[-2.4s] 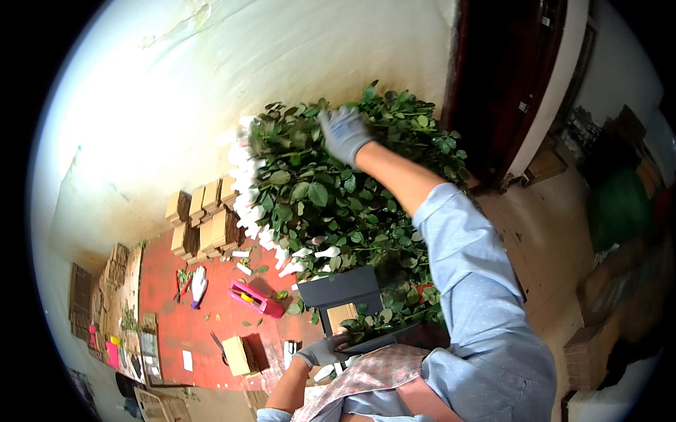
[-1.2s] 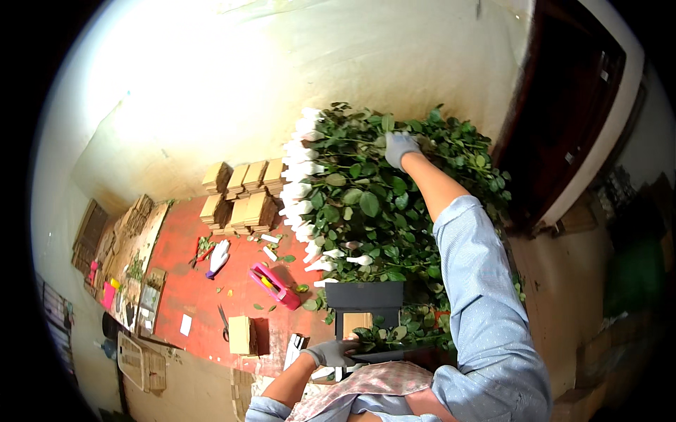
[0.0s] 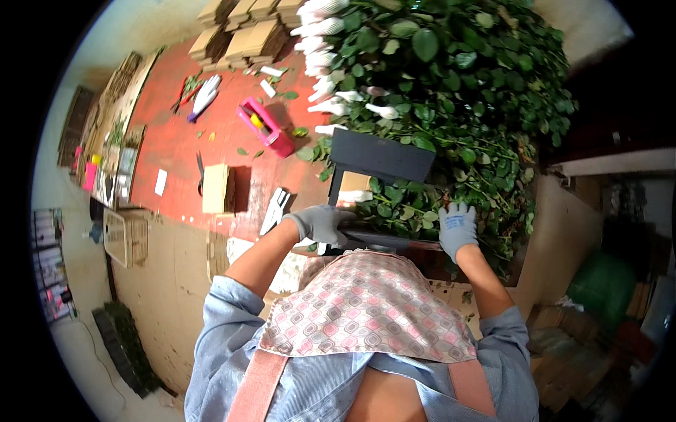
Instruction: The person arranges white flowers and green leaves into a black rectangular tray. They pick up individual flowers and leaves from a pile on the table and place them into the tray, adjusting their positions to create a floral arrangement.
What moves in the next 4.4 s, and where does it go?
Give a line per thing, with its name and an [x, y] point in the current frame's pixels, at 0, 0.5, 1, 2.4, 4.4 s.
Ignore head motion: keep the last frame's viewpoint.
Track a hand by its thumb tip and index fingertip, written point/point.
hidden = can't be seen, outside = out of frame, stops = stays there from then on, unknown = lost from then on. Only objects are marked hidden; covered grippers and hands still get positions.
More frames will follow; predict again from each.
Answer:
pink rose with leafy stem: [428, 208] [418, 205] [414, 213] stops
pink rose with leafy stem: hidden hidden hidden [448, 28] outside
white mesh bud sleeve: [355, 196] [347, 192] hidden [284, 161] [284, 161]
left hand: [346, 244]/[353, 218] [347, 246]/[355, 220] [338, 201]/[340, 188] [340, 236]/[336, 221] [345, 233]/[335, 222]
right hand: [442, 226]/[441, 211] [365, 200]/[363, 192] [364, 201]/[361, 196] [438, 35]/[436, 25] [576, 7]/outside

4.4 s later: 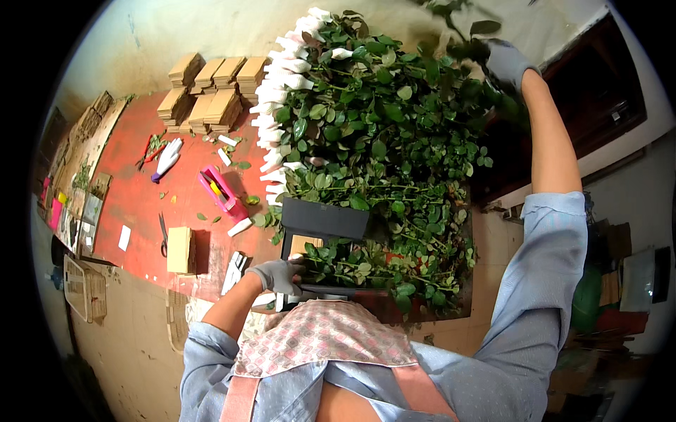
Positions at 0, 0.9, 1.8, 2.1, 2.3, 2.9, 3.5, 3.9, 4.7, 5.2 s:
pink rose with leafy stem: [473, 51] [359, 251] [360, 251] [363, 254] stops
pink rose with leafy stem: hidden hidden hidden hidden hidden hidden hidden hidden [426, 14] [359, 253]
white mesh bud sleeve: hidden [284, 250] [296, 249] [288, 244] [274, 243] [237, 240] stops
white mesh bud sleeve: hidden hidden hidden hidden hidden hidden hidden hidden outside [287, 257]
left hand: [298, 291]/[288, 282] [297, 295]/[300, 277] [302, 301]/[303, 273] [292, 264]/[293, 248] [288, 252]/[294, 242] [284, 274]/[287, 264] [296, 280]/[298, 264] [291, 273]/[297, 262] [292, 267]/[294, 266] [299, 279]/[295, 273]
right hand: [485, 55]/[483, 46] [392, 263]/[387, 251] [316, 251]/[308, 240] [312, 251]/[304, 243] [308, 245]/[304, 236] [312, 253]/[303, 243] [354, 268]/[356, 254] [377, 143]/[375, 132] [444, 30]/[443, 21] [382, 259]/[380, 251]

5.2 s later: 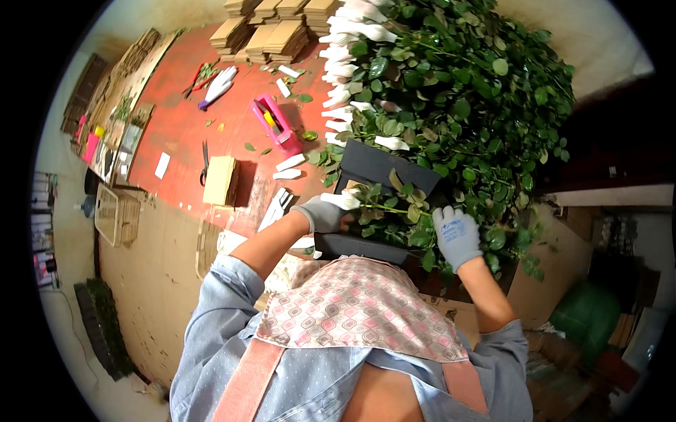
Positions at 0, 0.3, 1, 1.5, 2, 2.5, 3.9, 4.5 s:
white mesh bud sleeve: [340, 200] [352, 189] [350, 179] [344, 177] hidden hidden hidden hidden
left hand: [348, 227]/[344, 219] [348, 226]/[353, 210] [343, 224]/[353, 209] [339, 185]/[341, 176] [305, 185]/[306, 180] [313, 199]/[313, 188] [293, 279]/[286, 269] [295, 318]/[287, 315]
right hand: [442, 226]/[441, 216] [434, 218]/[435, 211] [367, 192]/[365, 180] [367, 195]/[364, 182] [369, 195]/[361, 181] [372, 199]/[365, 180] [385, 235]/[389, 220] [327, 319]/[320, 309]

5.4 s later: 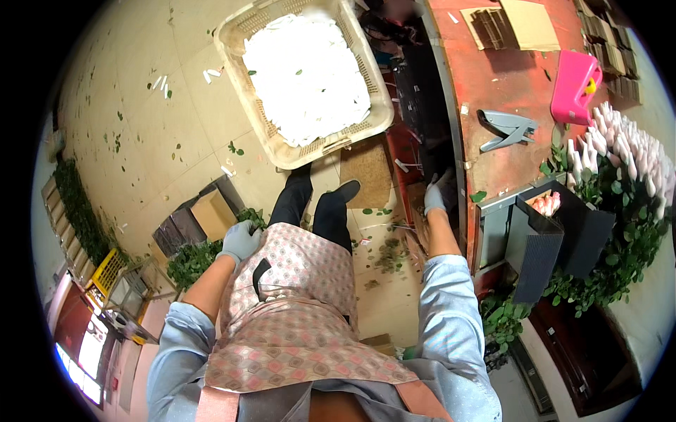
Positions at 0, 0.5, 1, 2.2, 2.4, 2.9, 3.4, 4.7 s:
black corrugated sheet: hidden [409, 247] hidden [589, 219] [580, 211] [573, 237] [563, 244] [520, 189]
left hand: [258, 232]/[254, 230] [330, 273]/[343, 231] unknown
right hand: [428, 182]/[431, 181] [422, 267]/[418, 262] [495, 375]/[548, 357] [566, 269]/[573, 266] [561, 265]/[572, 261] [540, 259]/[535, 258] [551, 251]/[536, 258] [522, 191]/[524, 184]

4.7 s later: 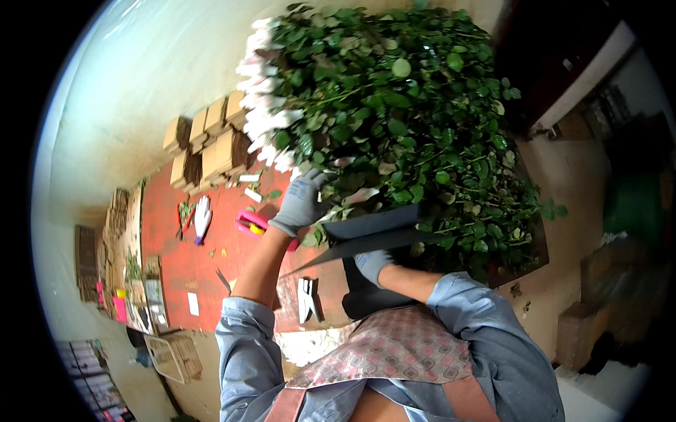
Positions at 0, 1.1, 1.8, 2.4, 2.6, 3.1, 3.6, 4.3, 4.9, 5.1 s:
black corrugated sheet: [361, 253] [349, 265] [348, 250] [359, 245] [358, 242] [361, 232] [362, 237] [374, 237] [366, 246] [364, 252]
leafy rose with white sleeve: hidden hidden hidden hidden hidden [379, 129] [380, 151] [408, 192] hidden hidden
left hand: [332, 202]/[333, 177] [360, 177]/[361, 155] [334, 308]/[346, 290] [386, 209]/[381, 216] [381, 211]/[368, 213] [339, 126]/[330, 96] [295, 200]/[296, 196] [343, 221]/[338, 218] [357, 285]/[349, 278] [263, 282]/[245, 282]
right hand: [361, 255]/[359, 245] [342, 259]/[340, 247] [355, 257]/[353, 245] [348, 238]/[349, 236] [349, 250]/[352, 245] [354, 252]/[352, 245] [352, 251]/[354, 244] [364, 252]/[361, 243] [374, 250]/[366, 239] [375, 258]/[366, 239]

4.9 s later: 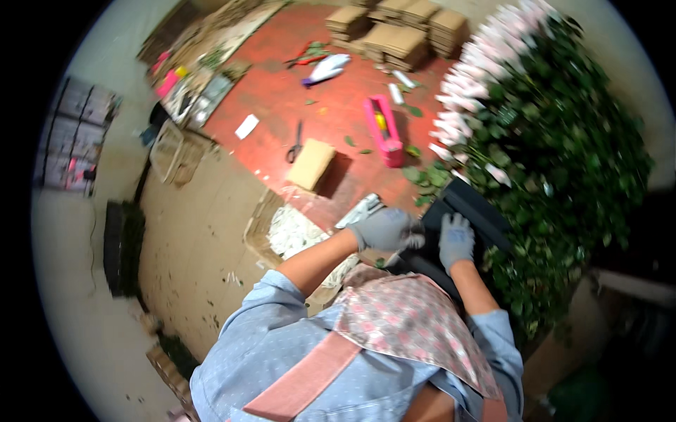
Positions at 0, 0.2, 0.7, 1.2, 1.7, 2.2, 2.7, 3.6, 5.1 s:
brown cardboard piece: [311, 165] [311, 165] [296, 152] [421, 221] [435, 235] stops
left hand: [421, 246]/[415, 234] [338, 168]/[322, 153] [303, 172]/[270, 148] [410, 222]/[414, 218] [427, 236]/[429, 234] [422, 236]/[420, 225] [413, 266]/[428, 247] [416, 267]/[428, 247] [417, 267]/[417, 254]
right hand: [447, 231]/[449, 217] [440, 237]/[449, 217] [440, 237]/[449, 216] [440, 231]/[443, 217] [444, 251]/[439, 244] [447, 234]/[447, 248] [442, 232]/[445, 242] [443, 241]/[446, 220] [593, 205]/[596, 194]

